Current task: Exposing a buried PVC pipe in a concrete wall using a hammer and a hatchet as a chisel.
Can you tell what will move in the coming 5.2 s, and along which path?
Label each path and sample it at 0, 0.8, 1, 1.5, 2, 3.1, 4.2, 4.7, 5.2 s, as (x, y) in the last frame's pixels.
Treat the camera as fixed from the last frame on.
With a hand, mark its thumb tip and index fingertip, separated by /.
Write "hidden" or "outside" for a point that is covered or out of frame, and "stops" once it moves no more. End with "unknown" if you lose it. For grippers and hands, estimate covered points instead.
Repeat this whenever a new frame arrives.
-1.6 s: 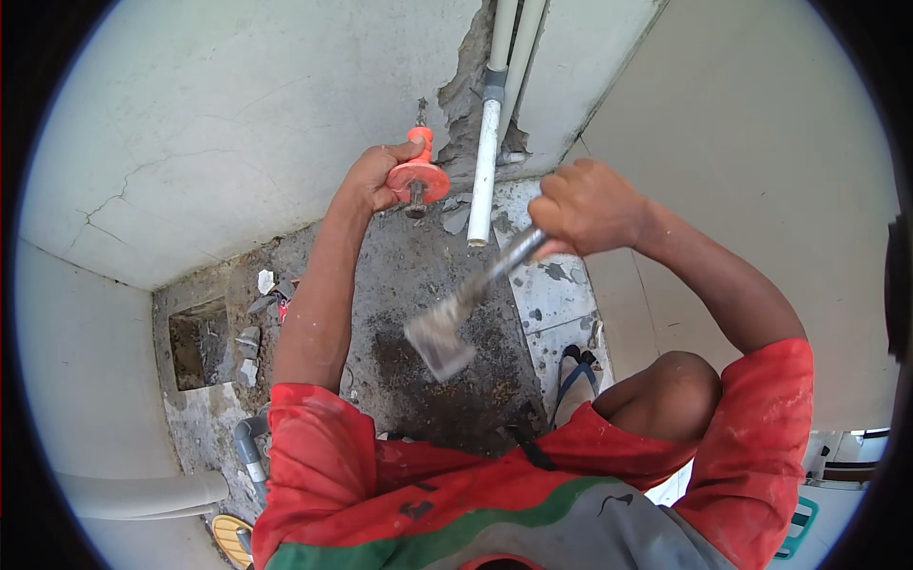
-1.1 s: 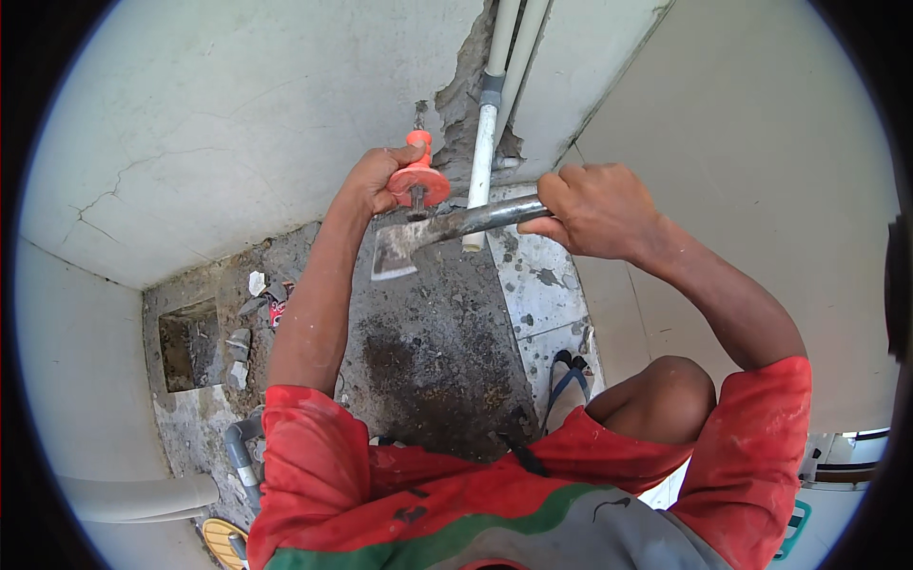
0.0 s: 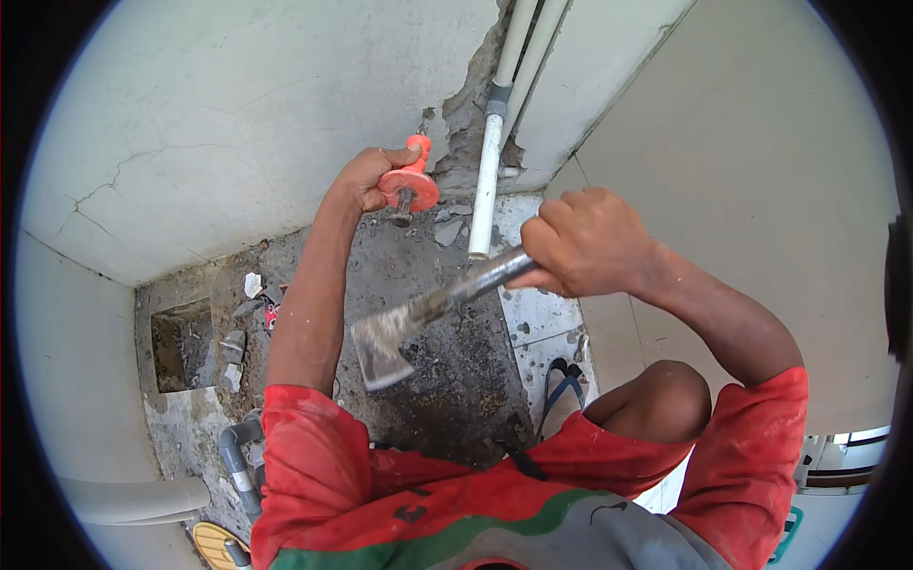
metal hatchet: (449, 296) (449, 394) (463, 220) (412, 337) (448, 407) (408, 378) (412, 366) (450, 168) (567, 184)
left hand: (420, 145)/(426, 153) (420, 136)/(426, 147) (418, 138)/(423, 149) (401, 142)/(415, 145) (398, 140)/(417, 146) (353, 125)/(411, 151) (332, 121)/(398, 144) (350, 115)/(407, 146) (411, 155)/(412, 164)
right hand: (518, 271)/(559, 231) (510, 297)/(541, 245) (524, 234)/(563, 202) (495, 302)/(539, 253) (502, 304)/(539, 253) (495, 250)/(538, 215) (481, 287)/(524, 245) (507, 197)/(553, 179) (612, 246)/(638, 251)

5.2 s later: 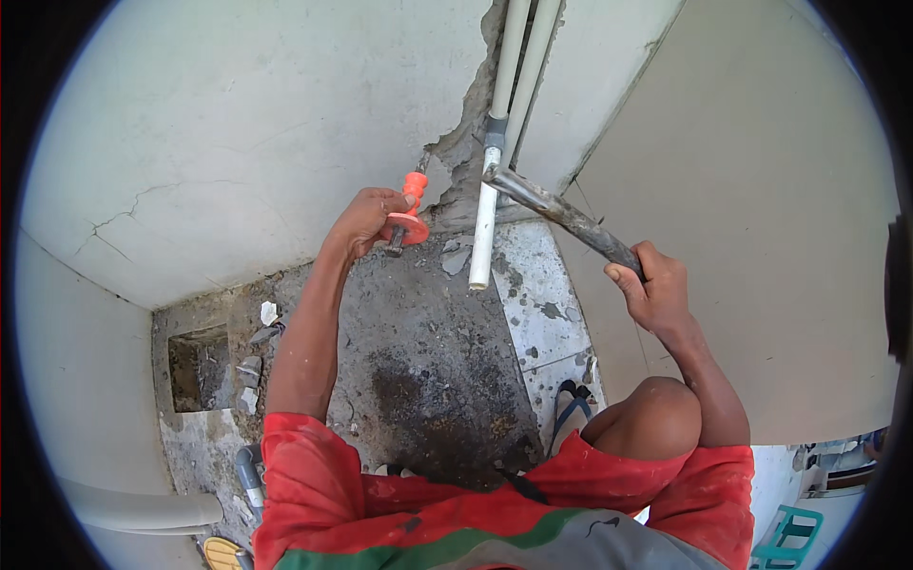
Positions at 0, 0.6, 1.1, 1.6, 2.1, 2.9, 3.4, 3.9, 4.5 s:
chisel with orange grip and guard: (408, 208) (452, 253) (457, 211) (455, 198) (449, 195) (451, 203) (443, 200) (444, 199) (435, 199)
metal hatchet: (556, 211) (628, 198) (582, 190) (543, 191) (523, 284) (497, 353) (503, 384) (520, 328) (491, 337)
short white PVC pipe with gray elbow: (486, 211) (486, 211) (471, 181) (465, 179) (471, 175) (468, 180) (466, 179) (468, 179) (460, 184)
left hand: (410, 190)/(412, 199) (443, 249)/(437, 250) (453, 188)/(456, 188) (448, 168)/(455, 171) (438, 167)/(449, 170) (439, 168)/(452, 173) (433, 168)/(445, 173) stops
right hand: (603, 268)/(630, 270) (620, 245)/(614, 268) (586, 237)/(581, 250) (568, 236)/(582, 228) (562, 285)/(593, 254) (542, 336)/(570, 293) (550, 335)/(572, 287) (548, 300)/(573, 260) (540, 304)/(569, 271)

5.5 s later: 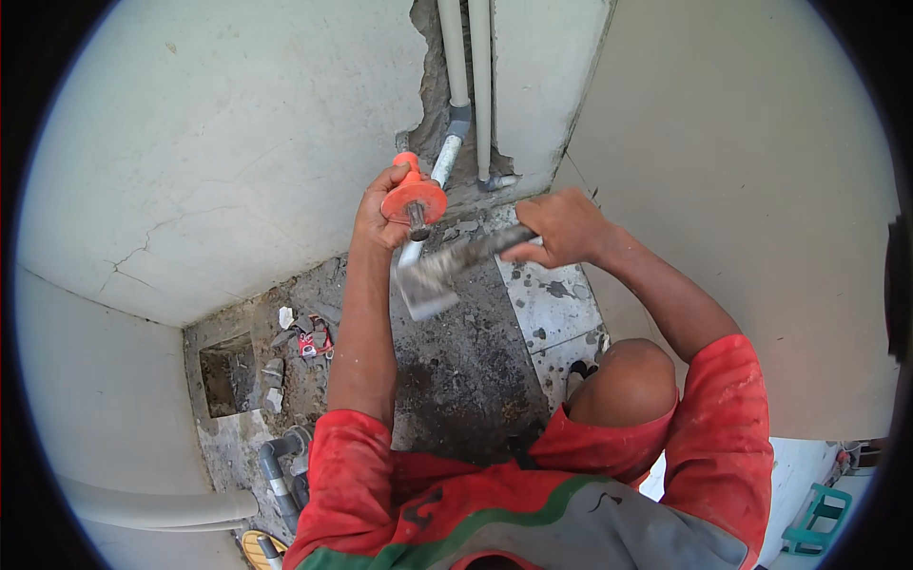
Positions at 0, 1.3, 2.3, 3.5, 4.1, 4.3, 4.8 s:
chisel with orange grip and guard: (412, 191) (389, 204) (385, 223) (396, 218) (395, 212) (386, 214) (388, 209)
metal hatchet: (471, 254) (461, 242) (441, 312) (435, 271) (470, 379) (436, 294) (432, 414)
short white PVC pipe with gray elbow: (438, 174) (431, 204) stops
left hand: (398, 161)/(412, 166) (377, 178)/(391, 182) (398, 198)/(392, 212) (406, 181)/(396, 195) (400, 179)/(391, 194) stops
right hand: (503, 264)/(535, 231) (501, 257)/(543, 246) (477, 303)/(502, 256) (469, 279)/(510, 239) (476, 306)/(505, 258) (472, 293)/(510, 257) (461, 364)/(484, 306)

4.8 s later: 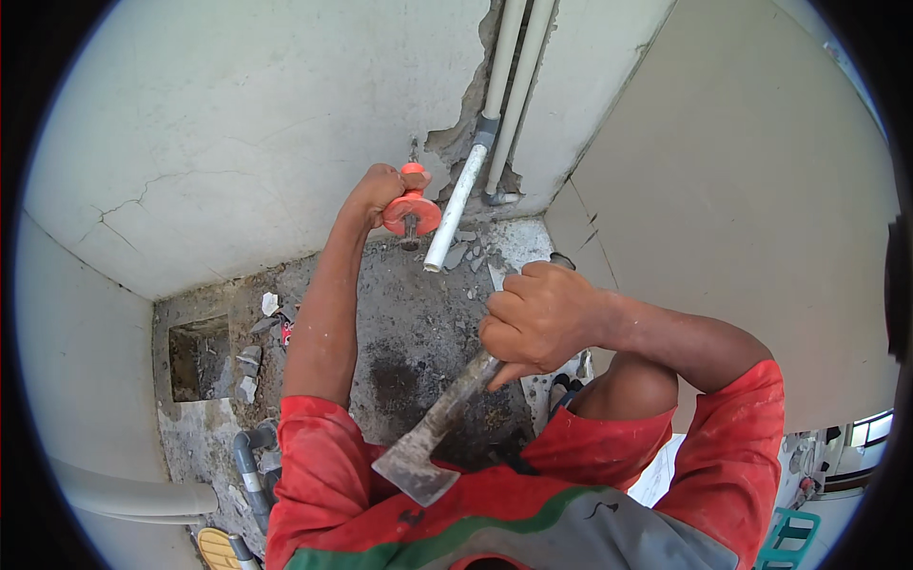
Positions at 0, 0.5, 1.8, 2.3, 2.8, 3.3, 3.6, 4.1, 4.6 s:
metal hatchet: (456, 399) (469, 233) (452, 280) (448, 372) (478, 345) (461, 252) (474, 228) (446, 260) (454, 382)
left hand: (426, 171)/(414, 186) (429, 159)/(419, 175) (422, 165)/(416, 182) (418, 160)/(416, 176) (420, 155)/(418, 173) stops
right hand: (492, 349)/(516, 297) (498, 253)/(539, 230) (500, 289)/(537, 259) (498, 342)/(527, 294) (505, 320)/(528, 275) (497, 272)/(533, 242) (491, 312)/(528, 274) (495, 266)/(534, 240) (495, 317)/(520, 273)

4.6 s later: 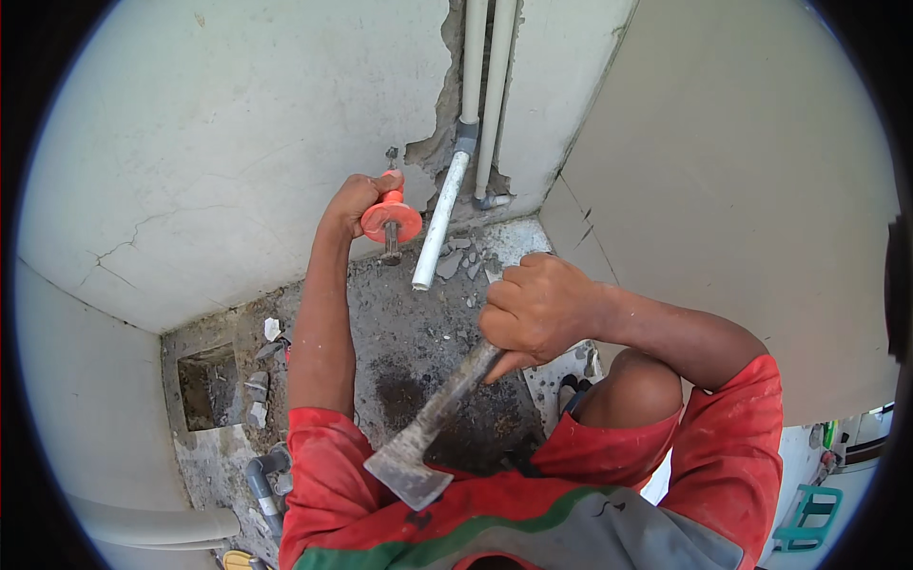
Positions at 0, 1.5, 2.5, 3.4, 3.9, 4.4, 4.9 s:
metal hatchet: (449, 402) (438, 410) (414, 397) (409, 273) (445, 390) (434, 225) (419, 234)
left hand: (396, 166)/(400, 182) (395, 164)/(401, 180) (391, 159)/(397, 176) (384, 158)/(396, 173) (376, 179)/(390, 179) (374, 179)/(393, 180) (363, 176)/(392, 183)
right hand: (486, 333)/(510, 284) (478, 346)/(505, 295) (474, 309)/(503, 267) (470, 271)/(507, 237) (468, 303)/(501, 258) (475, 267)/(510, 233) (477, 241)/(524, 224)

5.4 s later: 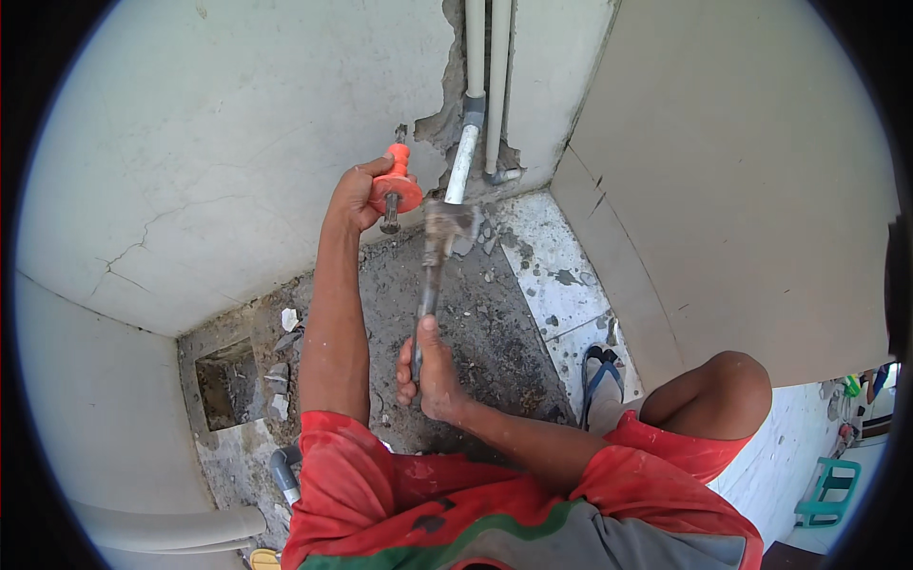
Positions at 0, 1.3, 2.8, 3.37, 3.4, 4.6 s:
chisel with orange grip and guard: (395, 181) (377, 187) (384, 241) (402, 202) (400, 203) (401, 194)
metal hatchet: (434, 278) (470, 296) (432, 262) (500, 265) (503, 281) (460, 229)
left hand: (384, 144)/(397, 153) (384, 156)/(388, 163) (397, 218)/(390, 225) (399, 173)/(404, 180) stops
right hand: (436, 309)/(410, 351) (416, 336)/(404, 363) (418, 318)/(426, 323) (535, 253)/(560, 212) (534, 266)/(559, 225) (496, 251)/(523, 212)

